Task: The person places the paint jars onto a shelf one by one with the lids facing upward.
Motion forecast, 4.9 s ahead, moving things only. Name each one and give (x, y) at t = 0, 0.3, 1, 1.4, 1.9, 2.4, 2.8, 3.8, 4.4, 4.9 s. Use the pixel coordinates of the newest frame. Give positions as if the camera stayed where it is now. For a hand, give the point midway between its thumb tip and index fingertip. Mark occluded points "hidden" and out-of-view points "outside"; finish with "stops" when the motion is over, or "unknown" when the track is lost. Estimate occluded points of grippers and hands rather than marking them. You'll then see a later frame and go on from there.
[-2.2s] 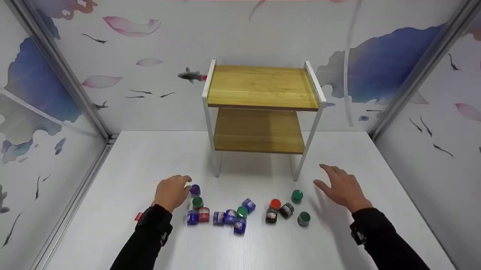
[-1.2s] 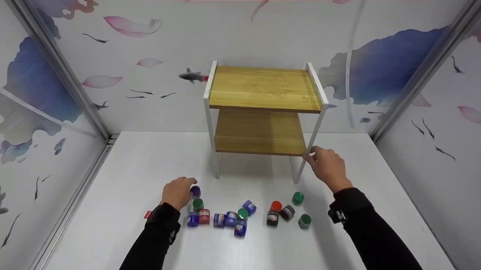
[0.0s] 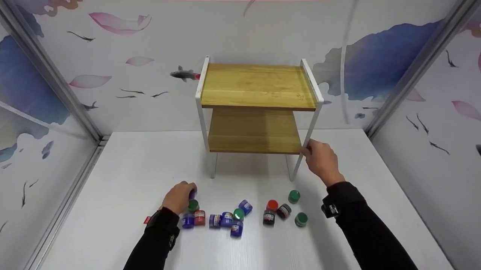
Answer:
purple paint jar: (192, 194) (188, 191) (192, 190) (191, 190) (192, 191) (194, 190) (197, 186) (214, 178) (225, 171) (229, 152)
left hand: (198, 195) (195, 190) (198, 188) (199, 189) (202, 189) (203, 186) (205, 183) (221, 177) (232, 170) (237, 150)

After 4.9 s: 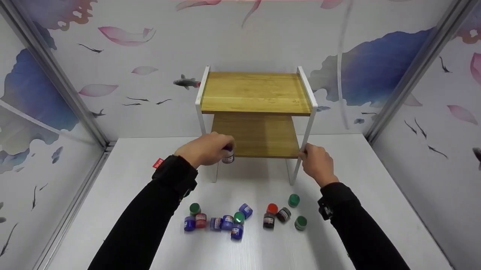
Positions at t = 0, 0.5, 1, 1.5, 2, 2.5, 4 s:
purple paint jar: (228, 155) (226, 136) (221, 113) (216, 98) (213, 96) (212, 95) (211, 94)
left hand: (235, 154) (233, 135) (229, 111) (225, 97) (222, 93) (221, 93) (214, 90)

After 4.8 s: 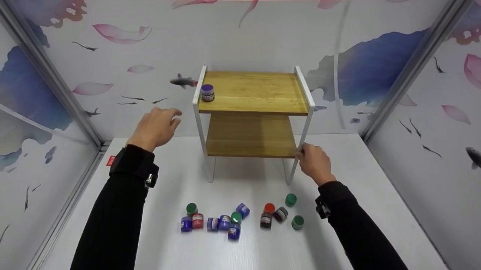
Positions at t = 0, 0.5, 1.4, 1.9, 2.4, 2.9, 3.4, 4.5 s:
green paint jar: (192, 209) (192, 209) (192, 209) (192, 208) (195, 205) (199, 204) (200, 203) (203, 201)
left hand: (184, 119) (186, 150) (198, 205) (198, 212) (202, 207) (208, 204) (208, 202) (210, 200)

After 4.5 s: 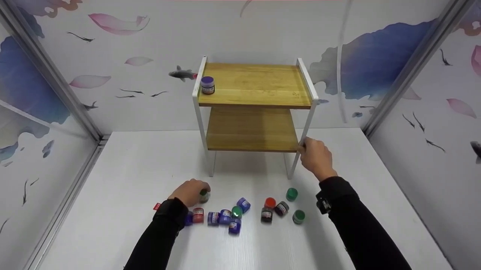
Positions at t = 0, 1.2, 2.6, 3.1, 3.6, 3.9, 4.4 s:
green paint jar: (204, 196) (210, 188) (226, 171) (232, 160) (234, 142) (235, 133) (235, 113)
left hand: (210, 194) (217, 189) (236, 173) (241, 162) (241, 144) (241, 135) (243, 115)

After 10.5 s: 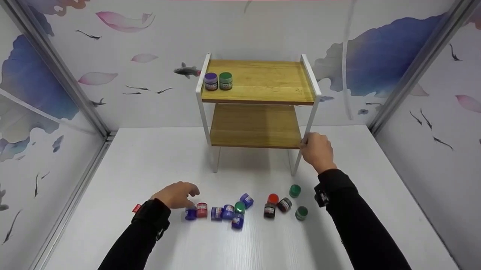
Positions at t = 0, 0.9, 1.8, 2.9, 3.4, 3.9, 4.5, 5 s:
blue paint jar: (191, 214) (192, 212) (191, 204) (193, 195) (195, 195) (196, 193) (199, 189) (205, 187)
left hand: (201, 202) (196, 215) (197, 206) (199, 194) (202, 194) (203, 193) (206, 187) (210, 185)

